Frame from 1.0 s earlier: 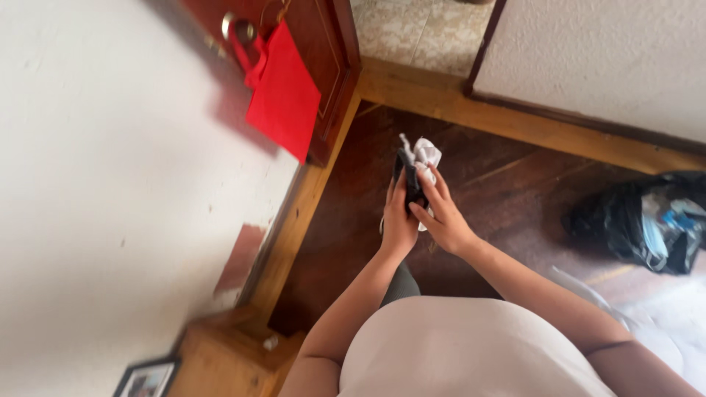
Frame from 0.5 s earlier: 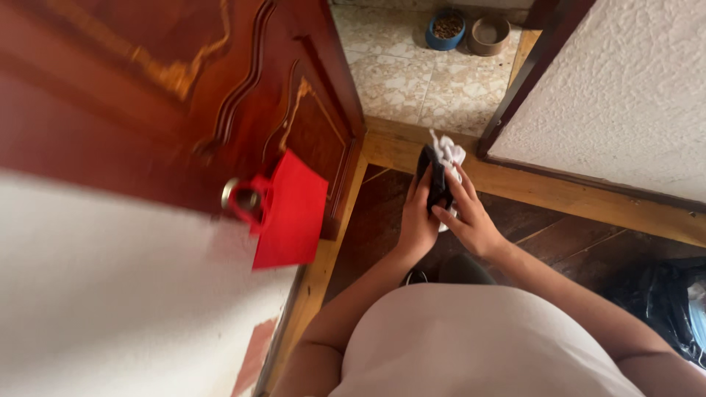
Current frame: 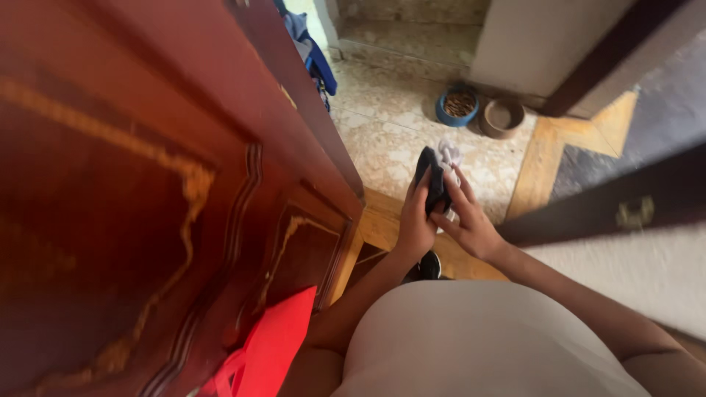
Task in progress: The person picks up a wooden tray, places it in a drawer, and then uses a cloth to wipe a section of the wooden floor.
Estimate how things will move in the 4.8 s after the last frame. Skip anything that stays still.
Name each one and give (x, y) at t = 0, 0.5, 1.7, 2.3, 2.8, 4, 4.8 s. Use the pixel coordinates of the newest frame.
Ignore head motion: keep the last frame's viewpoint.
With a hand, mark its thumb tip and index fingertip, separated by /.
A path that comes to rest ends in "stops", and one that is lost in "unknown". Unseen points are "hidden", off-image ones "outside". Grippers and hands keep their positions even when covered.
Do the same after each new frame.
bundle of black and white cloths: (438, 173) outside outside outside outside outside hidden
left hand: (440, 199)/(435, 167) (380, 34)/(365, 3) outside outside outside outside outside/(414, 10)
right hand: (434, 219)/(444, 171) (381, 48)/(378, 6) outside outside outside outside (402, 2)/(401, 13)

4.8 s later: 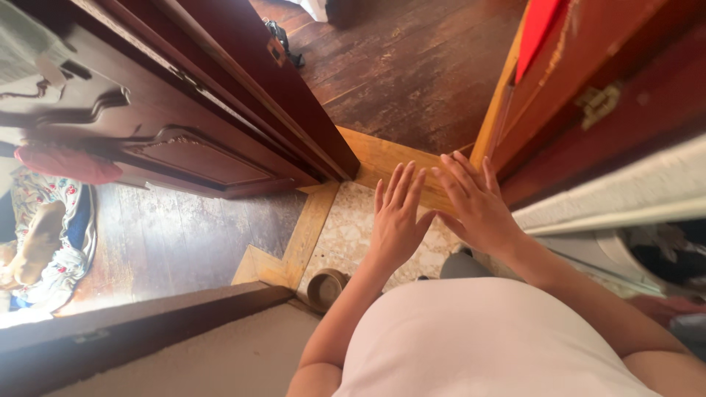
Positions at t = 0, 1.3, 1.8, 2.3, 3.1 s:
left hand: (436, 213)/(422, 171) outside outside outside outside
right hand: (437, 213)/(439, 170) outside outside outside outside

